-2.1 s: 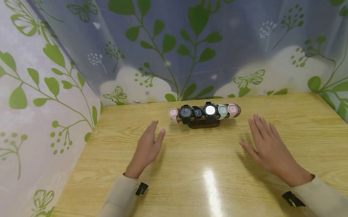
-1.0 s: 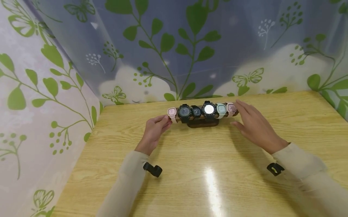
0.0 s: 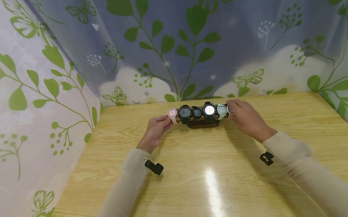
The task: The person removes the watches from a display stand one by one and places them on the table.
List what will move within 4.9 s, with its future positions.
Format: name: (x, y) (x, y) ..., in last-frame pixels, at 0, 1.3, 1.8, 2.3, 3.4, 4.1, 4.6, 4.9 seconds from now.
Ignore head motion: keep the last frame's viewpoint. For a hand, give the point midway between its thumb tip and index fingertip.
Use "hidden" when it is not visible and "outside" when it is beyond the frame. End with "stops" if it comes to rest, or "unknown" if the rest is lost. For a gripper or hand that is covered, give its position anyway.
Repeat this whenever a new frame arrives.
pink square watch: (231, 110) (231, 110) (237, 110) (248, 112) (219, 136) (200, 142) (196, 142) (195, 142)
right hand: (226, 110) (225, 111) (232, 111) (241, 113) (217, 135) (199, 140) (196, 140) (195, 141)

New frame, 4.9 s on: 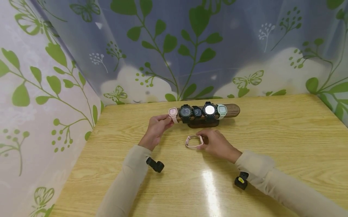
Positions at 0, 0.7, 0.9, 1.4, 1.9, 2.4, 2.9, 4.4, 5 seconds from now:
mint green watch: (222, 110) (222, 110) (222, 110) (222, 110) (222, 110) (222, 110) (222, 112) (235, 112) (243, 112)
right hand: (195, 140) (198, 140) (203, 137) (223, 131) (234, 120) (225, 113) (217, 112) (229, 113) (234, 114)

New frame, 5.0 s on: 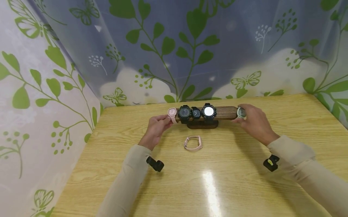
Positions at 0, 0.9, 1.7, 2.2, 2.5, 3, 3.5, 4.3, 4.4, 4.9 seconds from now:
mint green watch: (241, 113) (232, 129) (220, 138) (214, 141) stops
right hand: (233, 114) (229, 128) (220, 136) (215, 139) (215, 140) (215, 139) (229, 127) (224, 112) (222, 112) (209, 112)

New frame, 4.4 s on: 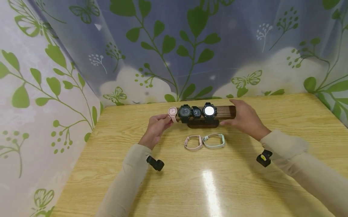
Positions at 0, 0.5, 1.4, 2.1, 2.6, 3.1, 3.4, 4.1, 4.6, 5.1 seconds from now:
chunky black round watch: (209, 112) (209, 112) (210, 112) (225, 111) (235, 111) (244, 112) (247, 117) (239, 130) (236, 134) (236, 136)
right hand: (223, 112) (210, 112) (207, 112) (222, 111) (231, 111) (238, 113) (241, 117) (235, 127) (232, 131) (233, 132)

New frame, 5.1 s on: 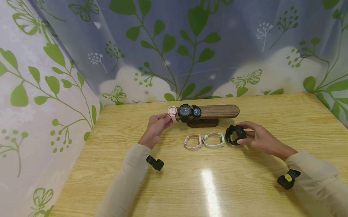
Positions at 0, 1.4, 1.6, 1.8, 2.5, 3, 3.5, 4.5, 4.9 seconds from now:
light pink square watch: (172, 112) (172, 112) (172, 112) (172, 112) (172, 112) (172, 112) (172, 111) (169, 111) (164, 110)
right hand: (233, 132) (234, 115) (233, 111) (232, 108) stops

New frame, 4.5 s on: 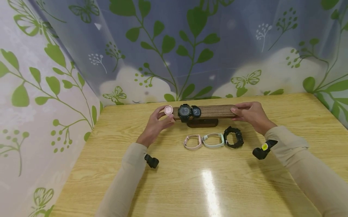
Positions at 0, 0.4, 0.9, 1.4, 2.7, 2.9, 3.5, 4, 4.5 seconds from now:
light pink square watch: (169, 111) (164, 110) (166, 114) (182, 124) (237, 153) (239, 157) (242, 156) (235, 155) (235, 155)
left hand: (171, 111) (167, 110) (168, 115) (184, 124) (233, 152) (234, 152) (239, 157) (237, 149) (208, 118)

